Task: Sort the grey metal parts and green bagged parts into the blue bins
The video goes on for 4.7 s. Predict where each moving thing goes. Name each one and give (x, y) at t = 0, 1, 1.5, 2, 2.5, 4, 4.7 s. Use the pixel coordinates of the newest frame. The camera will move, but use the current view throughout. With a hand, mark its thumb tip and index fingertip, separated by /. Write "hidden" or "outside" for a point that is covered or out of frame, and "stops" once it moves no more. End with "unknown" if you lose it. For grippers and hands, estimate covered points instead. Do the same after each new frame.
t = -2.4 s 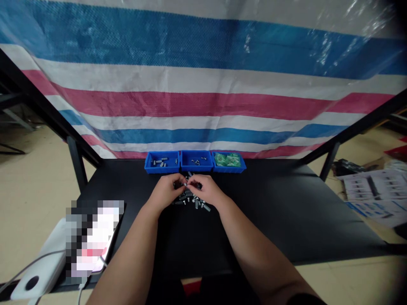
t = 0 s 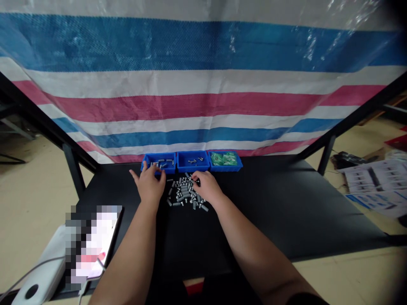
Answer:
grey metal sleeve: (170, 180) (167, 172) (166, 167) hidden hidden hidden hidden
left hand: (163, 171)/(162, 172) (170, 175)/(173, 167) (167, 170)/(166, 165) (167, 179)/(174, 176) (166, 173)/(169, 170) (172, 181)/(176, 179) (168, 174)/(171, 172)
right hand: (195, 184)/(192, 180) (187, 181)/(183, 179) (186, 182)/(179, 181) (186, 185)/(179, 185) (186, 182)/(181, 182) (195, 181)/(192, 178) (198, 182)/(194, 177)

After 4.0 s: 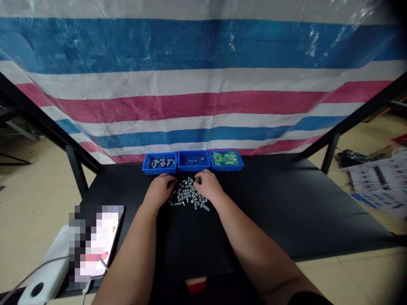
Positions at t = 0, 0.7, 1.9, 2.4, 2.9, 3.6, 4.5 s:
left hand: (174, 181)/(177, 179) (169, 175)/(172, 172) (169, 175)/(173, 173) (170, 175)/(172, 173) (176, 183)/(182, 180) (175, 196)/(181, 189) (177, 199)/(184, 190)
right hand: (197, 181)/(194, 178) (199, 182)/(195, 177) (208, 157)/(207, 151) (210, 184)/(208, 182) (212, 186)/(208, 187) (203, 184)/(200, 182) (199, 187)/(195, 186)

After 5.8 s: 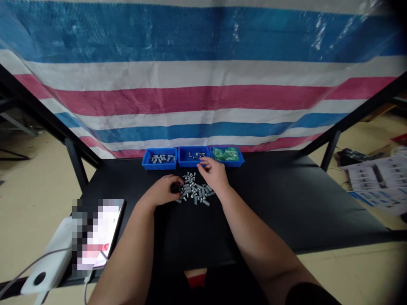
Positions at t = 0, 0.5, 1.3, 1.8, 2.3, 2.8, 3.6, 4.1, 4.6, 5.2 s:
small silver screw: hidden hidden hidden (184, 179) (193, 171) hidden hidden hidden hidden hidden
left hand: (179, 194)/(184, 186) (180, 194)/(185, 190) (178, 192)/(179, 190) (183, 183)/(183, 182) (179, 185)/(180, 180) (177, 181)/(184, 174) (179, 179)/(183, 178) (179, 179)/(183, 178) (180, 182)/(184, 179) (180, 181)/(180, 181)
right hand: (198, 167)/(197, 163) (196, 181)/(194, 180) (195, 173)/(194, 171) (185, 184)/(185, 180) (194, 173)/(191, 169) (197, 166)/(196, 161) (199, 162)/(195, 162) (205, 177)/(201, 174) (209, 185)/(204, 183) (200, 181)/(199, 178)

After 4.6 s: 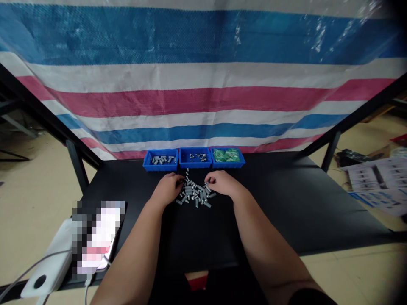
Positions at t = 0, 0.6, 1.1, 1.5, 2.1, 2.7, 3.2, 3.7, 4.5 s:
small silver screw: hidden hidden (189, 178) (200, 159) hidden hidden hidden hidden hidden
right hand: (210, 186)/(205, 184) (201, 182)/(200, 179) (192, 179)/(187, 177) (197, 167)/(196, 160) (193, 175)/(189, 175) (186, 178)/(185, 177) (194, 167)/(193, 156) (187, 176)/(181, 172) (194, 178)/(188, 177)

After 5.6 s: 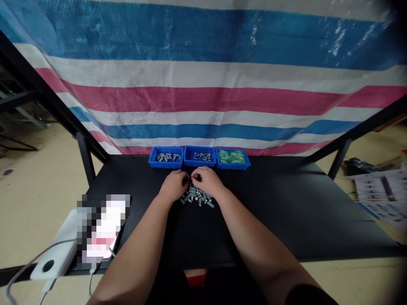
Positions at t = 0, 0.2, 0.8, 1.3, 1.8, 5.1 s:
small silver screw: (191, 178) (203, 160) hidden hidden hidden hidden
left hand: (188, 182)/(189, 180) (187, 182)/(189, 180) (187, 183)/(189, 181) (188, 183)/(190, 181) (190, 178)/(190, 176) outside
right hand: (194, 177)/(192, 177) (204, 162)/(204, 159) (197, 170)/(203, 172) (212, 161)/(215, 148) (193, 175)/(190, 172) (204, 157)/(202, 154)

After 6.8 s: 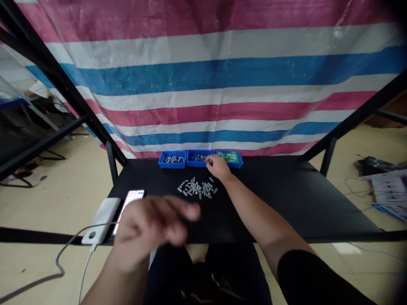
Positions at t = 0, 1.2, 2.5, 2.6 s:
left hand: (162, 220)/(165, 214) (176, 165)/(176, 161) (183, 164)/(180, 165) (179, 161)/(176, 164)
right hand: (209, 162)/(206, 162) (197, 162)/(199, 162) (207, 184)/(203, 181) (204, 184)/(200, 181)

